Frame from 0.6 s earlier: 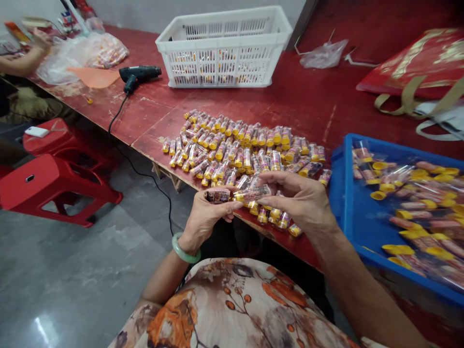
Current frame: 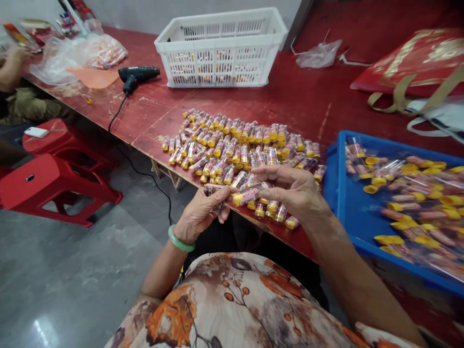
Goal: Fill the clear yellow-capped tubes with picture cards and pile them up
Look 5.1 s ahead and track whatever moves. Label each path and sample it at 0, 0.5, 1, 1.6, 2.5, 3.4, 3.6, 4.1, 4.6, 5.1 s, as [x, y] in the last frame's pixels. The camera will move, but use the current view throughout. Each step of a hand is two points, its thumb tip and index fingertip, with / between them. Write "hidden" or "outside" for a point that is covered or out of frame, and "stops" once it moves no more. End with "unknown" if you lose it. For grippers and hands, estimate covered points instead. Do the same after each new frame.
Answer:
stack of picture cards: [214, 191] [221, 195] [224, 205] [234, 217] [222, 200] [225, 204] [218, 200] stops
clear yellow-capped tube: [249, 194] [248, 195] [254, 207] [261, 222] [242, 203] [246, 214] [247, 208] [241, 204] stops
left hand: [230, 187]/[238, 193] [244, 204]/[244, 204] [243, 211]/[244, 199] [244, 214]/[255, 211] [240, 205]/[239, 206] [242, 212]/[244, 214] [230, 203]/[239, 208] [238, 199]/[230, 205] [240, 197]/[235, 203] [240, 196]/[237, 201]
right hand: [256, 192]/[254, 172] [256, 203]/[250, 181] [274, 196]/[261, 193] [255, 216]/[245, 202] [253, 193]/[248, 190] [256, 207]/[243, 204] [256, 209]/[250, 202] [253, 222]/[252, 208] [261, 220]/[257, 215] [257, 219]/[253, 214]

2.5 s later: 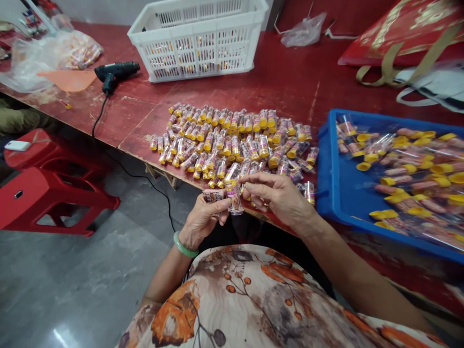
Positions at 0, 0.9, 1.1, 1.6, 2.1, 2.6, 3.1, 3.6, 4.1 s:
stack of picture cards: [214, 196] [217, 201] [210, 197] [209, 196] [212, 195] [211, 194] [225, 200] [193, 185] [203, 198]
clear yellow-capped tube: [234, 197] [239, 209] [239, 203] [233, 199] [237, 200] [234, 197] [243, 209] [226, 164] hidden
left hand: [232, 200]/[232, 200] [235, 207]/[238, 208] [221, 200]/[232, 203] [229, 194]/[223, 201] [231, 192]/[227, 198] [230, 191]/[229, 197] [246, 210]/[245, 195] [207, 178]/[211, 179] [209, 190]/[212, 187]
right hand: [244, 186]/[240, 183] [248, 200]/[234, 199] [248, 202]/[241, 196] [246, 216]/[244, 203] [254, 213]/[249, 209] [250, 212]/[244, 209] [246, 194]/[234, 186] [225, 156]/[230, 157] [221, 150]/[227, 152]

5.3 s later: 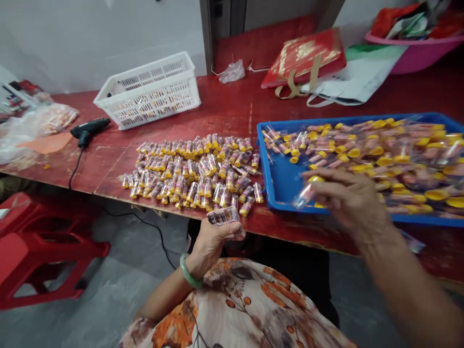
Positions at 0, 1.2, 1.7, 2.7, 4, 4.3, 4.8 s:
stack of picture cards: [223, 217] [191, 226] [196, 216] [192, 218] [195, 224] stops
clear yellow-capped tube: [307, 192] [233, 276] [225, 232] [220, 226] [209, 220] stops
left hand: [242, 223]/[236, 219] [200, 222]/[200, 218] [204, 210]/[203, 208] [201, 213]/[203, 210] [211, 228]/[212, 219] [212, 228]/[212, 221] [214, 229]/[214, 223]
right hand: [306, 182]/[303, 178] [238, 293]/[220, 274] [218, 241]/[217, 227] [217, 233]/[225, 229] [223, 231]/[213, 226] [223, 234]/[215, 229] [225, 233]/[217, 229]

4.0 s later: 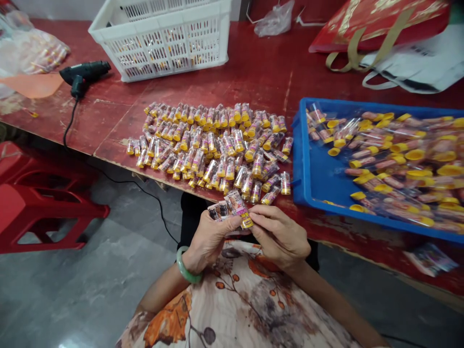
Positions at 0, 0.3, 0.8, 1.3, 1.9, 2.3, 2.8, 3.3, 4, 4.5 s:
stack of picture cards: [220, 211] [221, 212] [223, 214] [220, 214] [217, 215] [218, 216] [205, 214] [189, 207] [191, 195] [216, 196]
clear yellow-capped tube: [240, 209] [242, 210] [243, 211] [240, 210] [235, 209] [235, 210] [220, 211] [204, 205] [219, 140] hidden
left hand: [244, 219]/[241, 208] [246, 221]/[242, 209] [248, 222]/[244, 212] [245, 219]/[241, 212] [242, 221]/[237, 213] [240, 221]/[237, 213] [224, 223]/[225, 211] [203, 215]/[207, 204] [200, 188]/[203, 187] [228, 193]/[226, 192]
right hand: [254, 224]/[248, 218] [254, 227]/[249, 221] [256, 226]/[251, 222] [251, 225]/[245, 222] [245, 226]/[240, 222] [244, 224]/[238, 221] [225, 222]/[217, 199] [212, 212]/[194, 194] [221, 148]/[210, 132] [330, 130]/[335, 133]

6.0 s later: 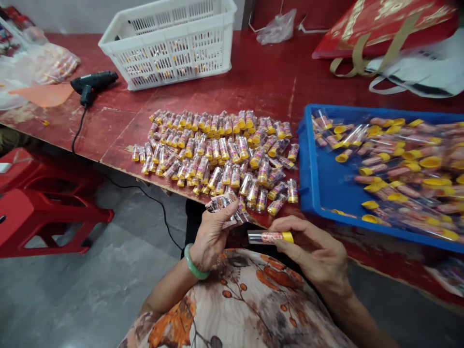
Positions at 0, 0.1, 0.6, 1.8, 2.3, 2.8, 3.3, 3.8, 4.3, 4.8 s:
stack of picture cards: [226, 207] [226, 209] [224, 210] [227, 216] [228, 216] [222, 216] [220, 217] [207, 219] [186, 204] [190, 207]
clear yellow-capped tube: [270, 237] [269, 235] [261, 233] [248, 218] [248, 215] [243, 213] [242, 213] [224, 220] [203, 203] [208, 203]
left hand: [238, 203]/[235, 199] [237, 203]/[234, 201] [237, 204]/[236, 202] [249, 219]/[247, 212] [248, 217]/[247, 213] [246, 220]/[243, 213] [245, 222]/[242, 213] [227, 227]/[227, 216] [199, 205]/[205, 195] [206, 208]/[207, 196]
right hand: [275, 239]/[275, 232] [274, 239]/[275, 231] [263, 241]/[272, 233] [261, 231]/[257, 229] [258, 232]/[253, 231] [255, 228]/[252, 224] [254, 230]/[249, 226] [229, 227]/[216, 205] [213, 209]/[194, 187] [219, 217]/[210, 216]

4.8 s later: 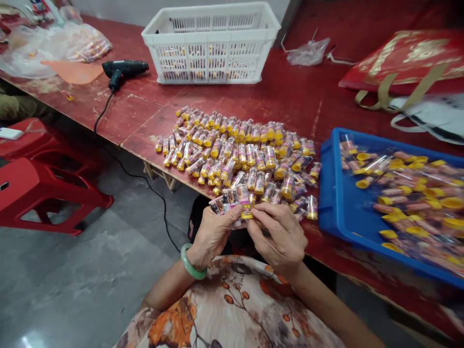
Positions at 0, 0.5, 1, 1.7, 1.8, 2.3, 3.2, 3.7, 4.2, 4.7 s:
stack of picture cards: [223, 203] [233, 207] [236, 203] [238, 202] [238, 199] [238, 176] [278, 208] [291, 211] [291, 220] [296, 219]
clear yellow-capped tube: [244, 201] [254, 205] [256, 200] [257, 197] [257, 196] [248, 173] hidden hidden hidden hidden
clear yellow-capped tube: hidden hidden hidden hidden hidden hidden [410, 247] [357, 242] [321, 241] [329, 257]
left hand: [244, 206]/[241, 195] [254, 209]/[251, 202] [256, 207]/[253, 202] [259, 204]/[256, 200] [259, 201]/[255, 197] [252, 181]/[239, 188] [291, 207]/[284, 211] [310, 217]/[300, 217] [308, 227]/[300, 227] [317, 228]/[299, 220]
right hand: [253, 218]/[250, 214] [263, 220]/[260, 217] [264, 216]/[263, 212] [262, 214]/[263, 210] [261, 213]/[264, 208] [315, 237]/[321, 235] [401, 218]/[395, 232] [367, 223]/[356, 226] [312, 222]/[315, 231] [326, 237]/[320, 242]

